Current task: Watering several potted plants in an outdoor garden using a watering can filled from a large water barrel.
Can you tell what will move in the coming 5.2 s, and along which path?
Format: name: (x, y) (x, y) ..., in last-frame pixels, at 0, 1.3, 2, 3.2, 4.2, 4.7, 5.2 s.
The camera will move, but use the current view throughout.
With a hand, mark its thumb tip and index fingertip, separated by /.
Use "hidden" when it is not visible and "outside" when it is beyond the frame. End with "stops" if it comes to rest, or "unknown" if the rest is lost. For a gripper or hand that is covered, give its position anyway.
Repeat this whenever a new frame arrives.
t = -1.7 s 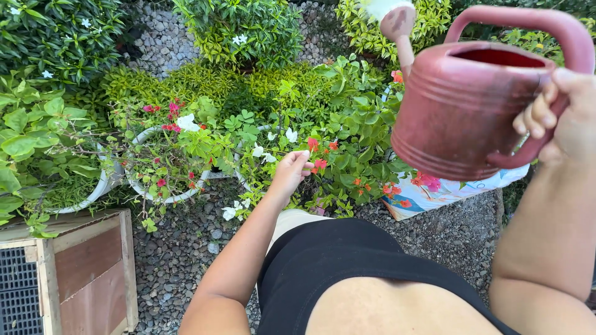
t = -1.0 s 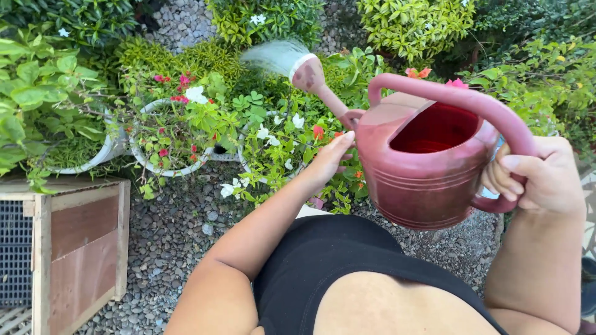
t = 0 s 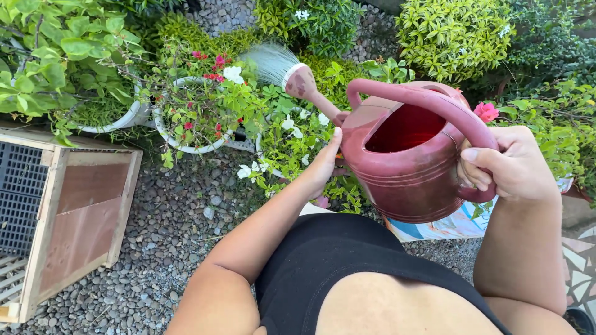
pink plastic watering can: (410, 154) (349, 114) (363, 111) (319, 90) (307, 90) (342, 106) (394, 131)
left hand: (337, 131)/(356, 140) (271, 112)/(294, 110) (304, 125)/(316, 122) (264, 110)/(292, 107) (253, 112)/(281, 106) (286, 124)/(309, 119) (328, 134)/(351, 135)
right hand: (468, 155)/(478, 170) (405, 89)/(400, 98) (420, 87)/(419, 102) (368, 51)/(367, 67) (348, 51)/(345, 61) (389, 75)/(387, 85) (458, 108)/(460, 128)

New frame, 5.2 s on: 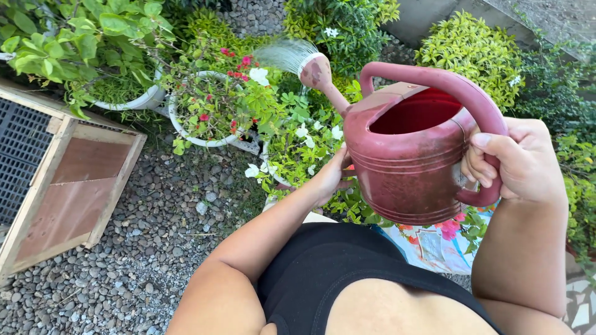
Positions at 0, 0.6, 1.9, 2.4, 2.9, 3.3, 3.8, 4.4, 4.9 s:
pink plastic watering can: (410, 151) (452, 195) (482, 249) (432, 222) (333, 188) (285, 175) (261, 165) (245, 158) (234, 148)
left hand: (343, 145)/(363, 150) (380, 174)/(395, 182) (407, 213)/(419, 213) (355, 203)/(374, 199) (272, 187)/(294, 179) (238, 174)/(259, 170) (221, 167)/(245, 162) (204, 164)/(230, 154) (194, 153)/(219, 140)
right hand: (479, 137)/(477, 156) (532, 198)/(530, 225) (572, 275)/(563, 290) (525, 261)/(522, 277) (394, 218)/(402, 233) (326, 186)/(335, 208) (286, 158)/(285, 173) (267, 156)/(266, 163) (256, 155)/(266, 177)

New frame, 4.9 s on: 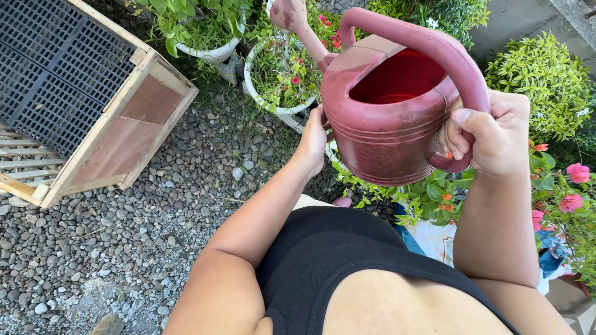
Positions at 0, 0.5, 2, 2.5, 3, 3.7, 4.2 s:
pink plastic watering can: (388, 107) (389, 105) (388, 104) (382, 93) (384, 95) (383, 97) (379, 102)
left hand: (318, 108)/(338, 101) (320, 102)/(338, 97) (316, 112)/(323, 92) (321, 127)/(324, 117) (324, 126)/(331, 115) (324, 130)/(329, 118) (320, 135)/(328, 123)
right hand: (461, 111)/(459, 135) (464, 105)/(462, 132) (470, 104)/(463, 133) (458, 94)/(449, 114) (456, 88)/(451, 116) (457, 97)/(451, 126) (446, 102)/(442, 128)

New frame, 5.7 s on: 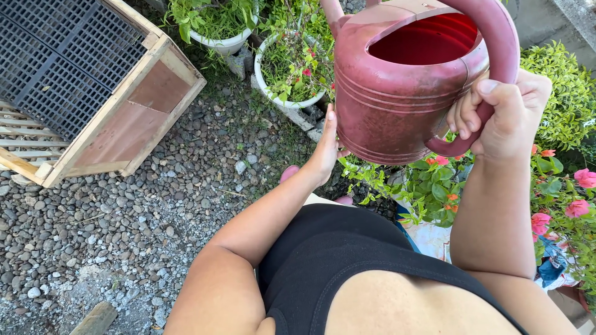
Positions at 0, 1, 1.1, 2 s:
pink plastic watering can: (404, 79) (404, 89) (405, 85) (416, 70)
left hand: (329, 114)/(331, 104) (317, 139)/(322, 146) stops
right hand: (487, 88)/(478, 115) (477, 64)/(476, 92) (475, 59)/(477, 91) (456, 43)/(471, 53)

